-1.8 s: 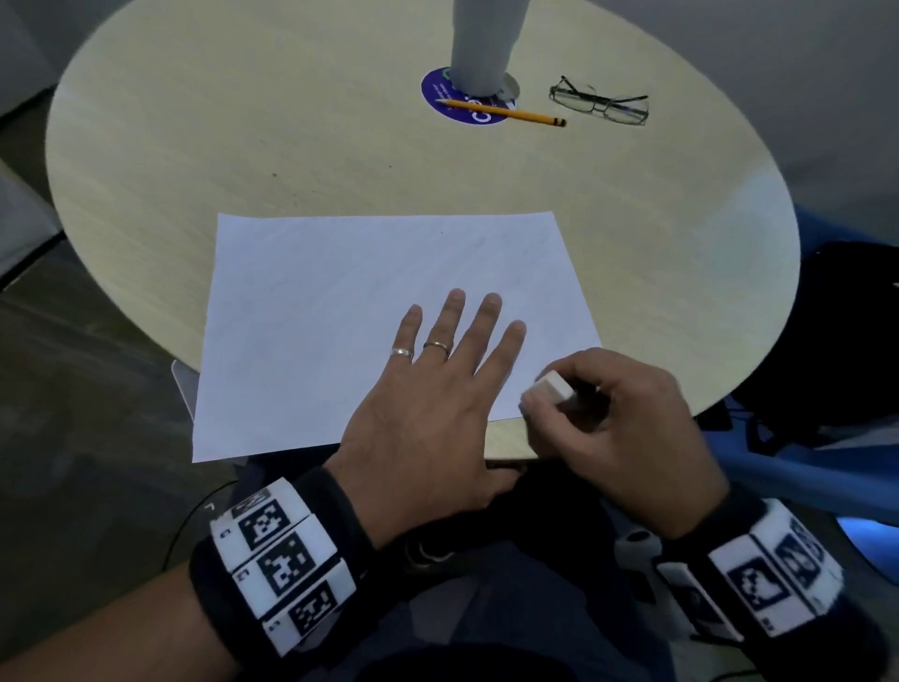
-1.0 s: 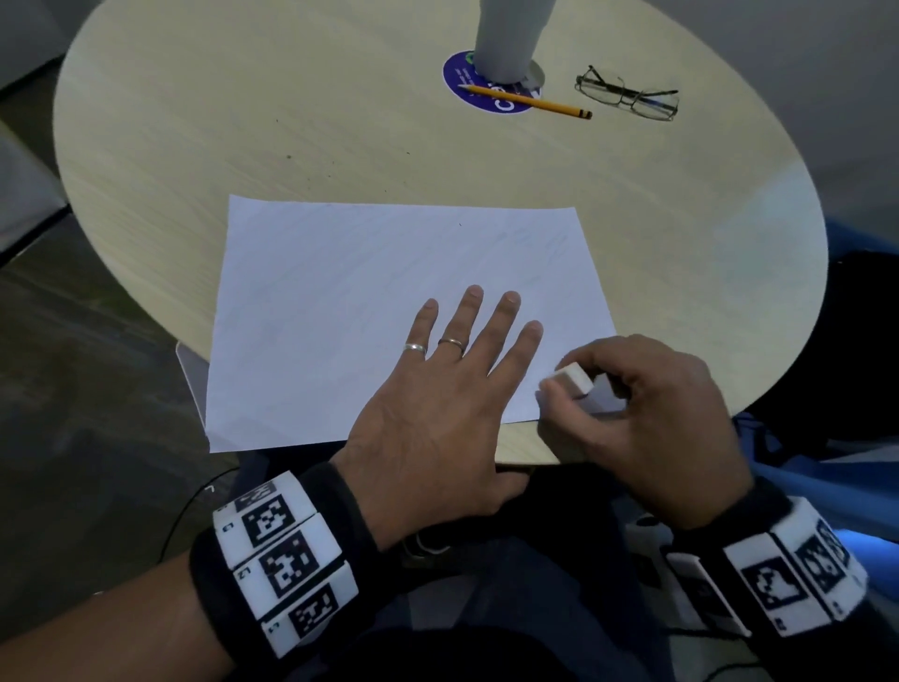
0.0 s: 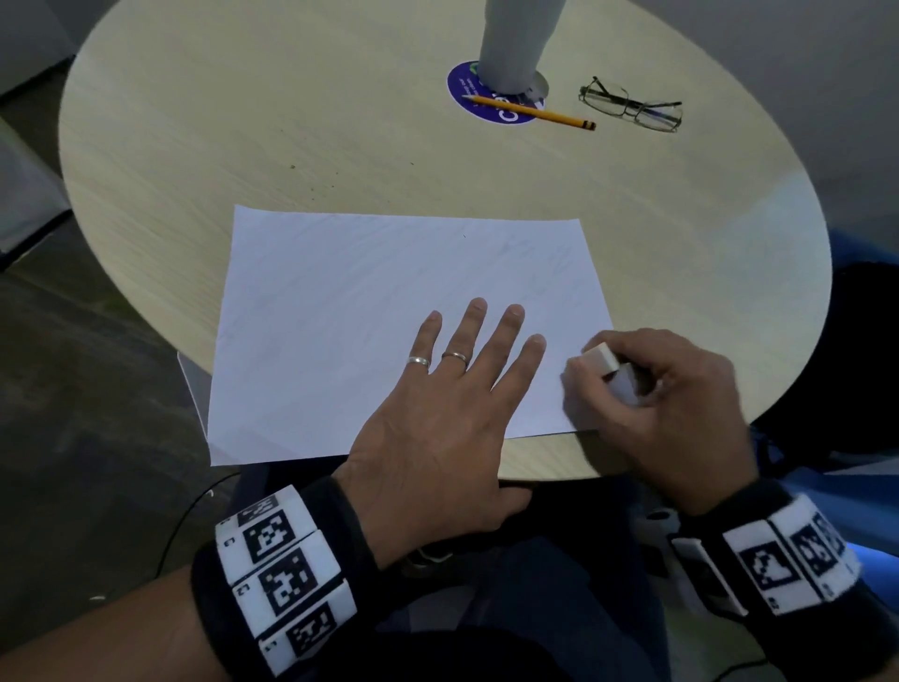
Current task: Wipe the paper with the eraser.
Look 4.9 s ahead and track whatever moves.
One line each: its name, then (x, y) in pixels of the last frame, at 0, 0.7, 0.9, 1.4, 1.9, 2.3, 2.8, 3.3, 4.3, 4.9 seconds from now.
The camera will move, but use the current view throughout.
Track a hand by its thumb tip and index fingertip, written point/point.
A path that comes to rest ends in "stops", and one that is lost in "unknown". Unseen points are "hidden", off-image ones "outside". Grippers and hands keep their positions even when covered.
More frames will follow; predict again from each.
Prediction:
white eraser: (600, 360) (575, 354) (612, 332) (599, 333) (594, 357) (598, 363) (612, 325) (640, 319) (667, 310) (658, 333)
white sheet of paper: (412, 323) (412, 323) (412, 323) (412, 323) (412, 323) (412, 323) (412, 323) (412, 323) (421, 323) (477, 265)
left hand: (535, 485)/(529, 335) (531, 484)/(524, 335) (531, 483)/(526, 333) (530, 484)/(521, 334) (535, 486)/(525, 333) (529, 490)/(522, 339) (529, 490)/(523, 341) (525, 491)/(519, 343) (528, 492)/(521, 346) (555, 446)/(520, 320)
right hand: (579, 366)/(591, 382) (558, 360)/(568, 377) (596, 335)/(604, 351) (580, 340)/(593, 360) (577, 367)/(584, 382) (580, 375)/(588, 389) (593, 336)/(600, 351) (622, 326)/(630, 343) (650, 307)/(649, 310) (648, 335)/(639, 326)

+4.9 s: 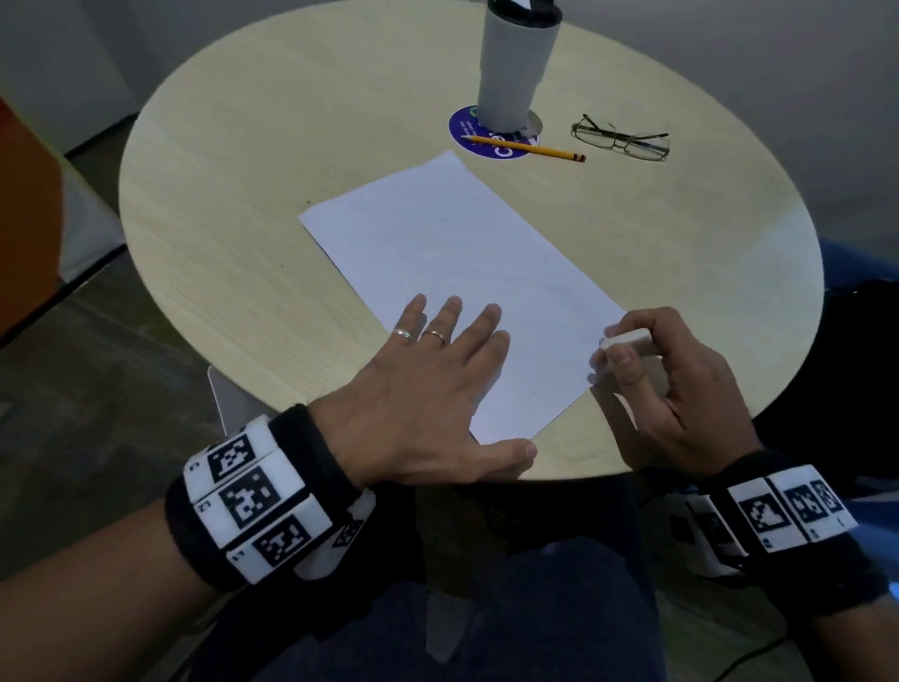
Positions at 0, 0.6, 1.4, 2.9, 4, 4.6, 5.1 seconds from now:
white eraser: (629, 343) (621, 356) (645, 354) (584, 385) (549, 388) (577, 382) (552, 386)
white sheet of paper: (466, 284) (530, 270) (555, 267) (518, 271) (514, 275) (490, 279) (501, 275)
left hand: (530, 447)/(504, 333) (534, 473)/(511, 344) (488, 407)/(451, 303) (477, 492)/(494, 374) (516, 479)/(504, 340) (512, 483)/(511, 341) (509, 491)/(516, 356)
right hand: (619, 345)/(612, 337) (608, 353)/(609, 357) (629, 351)/(636, 358) (562, 391)/(565, 391) (528, 395)/(532, 394) (560, 386)/(564, 384) (535, 395)/(532, 379)

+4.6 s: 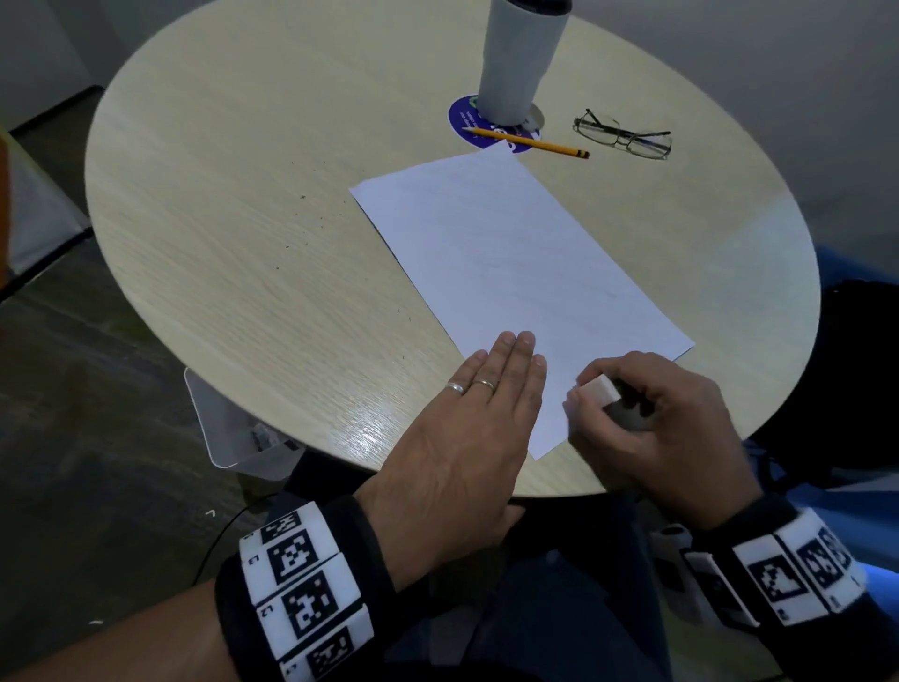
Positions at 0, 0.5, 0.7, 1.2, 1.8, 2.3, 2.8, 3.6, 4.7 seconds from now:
white eraser: (598, 392) (572, 397) (619, 362) (586, 387) (574, 386) (579, 423) (582, 434) (600, 412) (577, 419)
white sheet of paper: (508, 284) (522, 281) (522, 281) (522, 281) (510, 290) (524, 302) (524, 302) (539, 304) (540, 308)
left hand: (528, 497)/(528, 349) (528, 505)/(531, 363) (531, 502)/(527, 366) (558, 501)/(541, 362) (509, 391)/(504, 362) (507, 379)/(513, 359) (522, 388)/(508, 370) (531, 393)/(523, 358) (532, 403)/(533, 343)
right hand: (581, 397)/(584, 394) (555, 406)/(550, 389) (602, 374)/(609, 359) (574, 399)/(580, 408) (563, 400)/(569, 413) (579, 439)/(572, 430) (583, 449)/(568, 434) (598, 424)/(586, 415) (583, 430)/(566, 415)

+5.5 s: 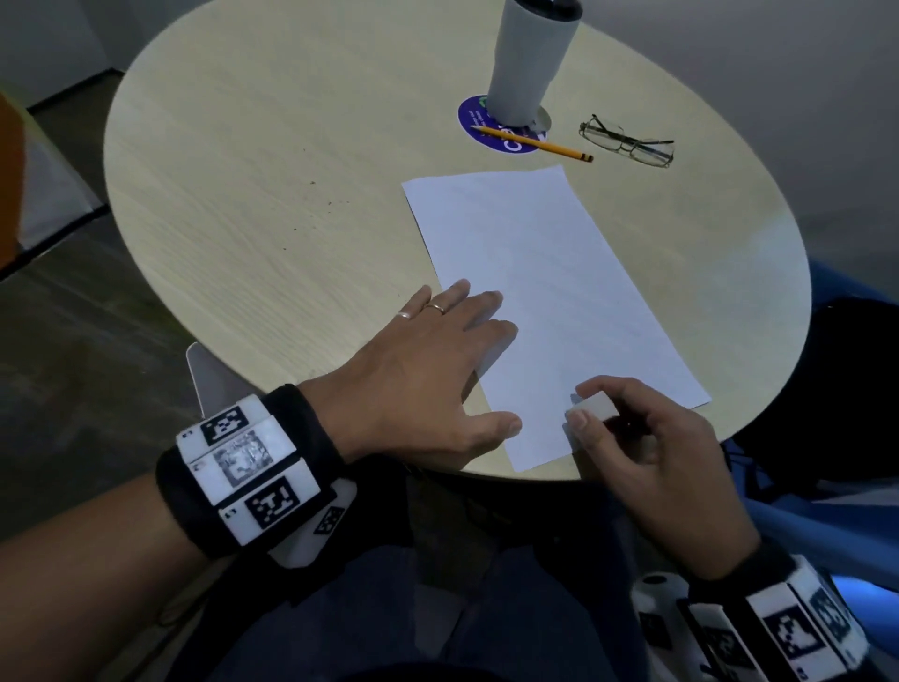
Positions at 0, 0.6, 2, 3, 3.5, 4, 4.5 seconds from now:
white eraser: (594, 409) (562, 401) (601, 406) (585, 408) (613, 378) (586, 377) (573, 379)
left hand: (518, 422)/(512, 332) (528, 431)/(503, 338) (522, 444)/(508, 316) (485, 450)/(504, 336) (490, 450)/(507, 333) (489, 435)/(507, 332) (491, 421)/(513, 328)
right hand: (576, 418)/(577, 401) (547, 414)/(552, 401) (581, 413)/(589, 416) (561, 419)/(571, 425) (593, 383)/(600, 392) (571, 390)/(577, 398) (562, 383)/(563, 386)

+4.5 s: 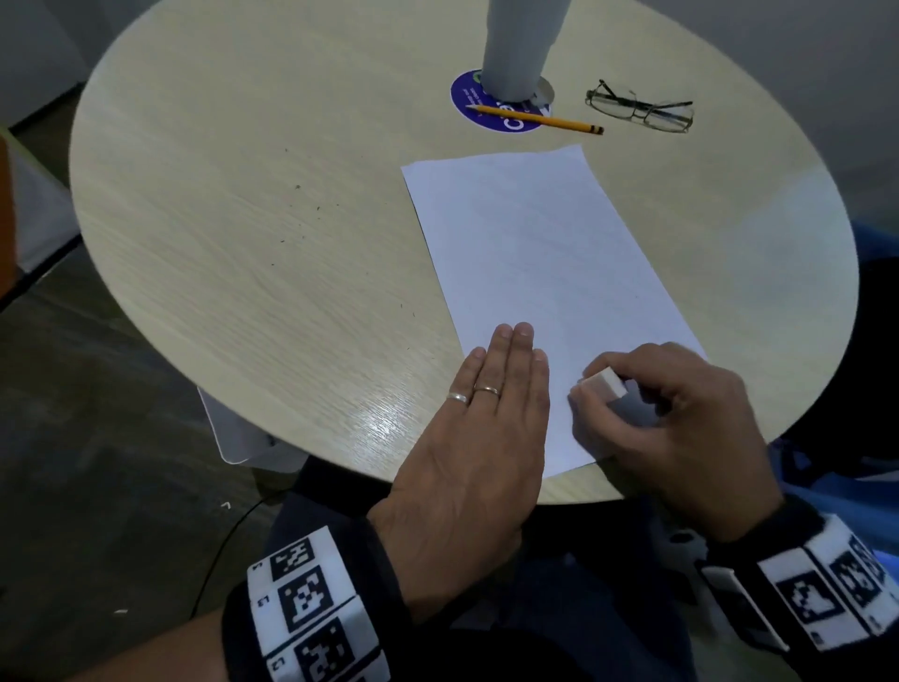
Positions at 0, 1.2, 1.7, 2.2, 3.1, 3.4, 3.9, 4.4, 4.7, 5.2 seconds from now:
white eraser: (601, 387) (611, 354) (565, 370) (602, 342) (610, 356) (601, 388) (615, 352) (575, 378) (571, 403) (614, 371)
left hand: (514, 443)/(530, 336) (516, 457)/(507, 338) (519, 457)/(507, 336) (515, 449)/(510, 335) (520, 455)/(512, 333) (528, 456)/(512, 335) (517, 471)/(512, 334) (525, 477)/(519, 336) (525, 468)/(518, 335) (519, 475)/(518, 340)
right hand: (589, 392)/(591, 394) (596, 360)/(596, 362) (552, 378)/(551, 379) (588, 351)/(591, 356) (595, 365)/(597, 377) (585, 399)/(587, 412) (598, 361)/(604, 373) (559, 387)/(563, 403) (556, 418)/(552, 425) (600, 379)/(600, 384)

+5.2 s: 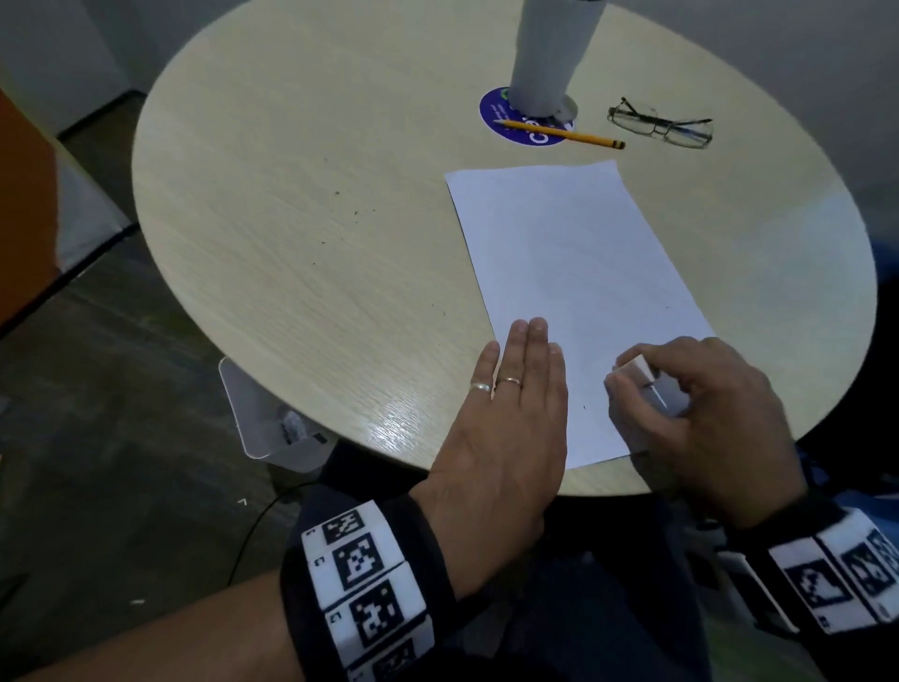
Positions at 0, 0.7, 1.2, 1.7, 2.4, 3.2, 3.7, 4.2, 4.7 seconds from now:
white eraser: (636, 371) (684, 394) (653, 398) (652, 361) (676, 352) (684, 346) (598, 390) (646, 353) (636, 398)
left hand: (541, 470)/(544, 340) (536, 474)/(544, 339) (531, 467)/(543, 340) (533, 467)/(546, 338) (616, 504)/(553, 340) (617, 498)/(556, 343) (605, 490)/(558, 335) stops
right hand: (623, 379)/(623, 384) (662, 403)/(669, 423) (635, 407)/(638, 426) (642, 366)/(642, 385) (651, 353)/(650, 358) (662, 344)/(665, 363) (579, 401)/(584, 404) (630, 356)/(636, 372) (614, 409)/(621, 422)

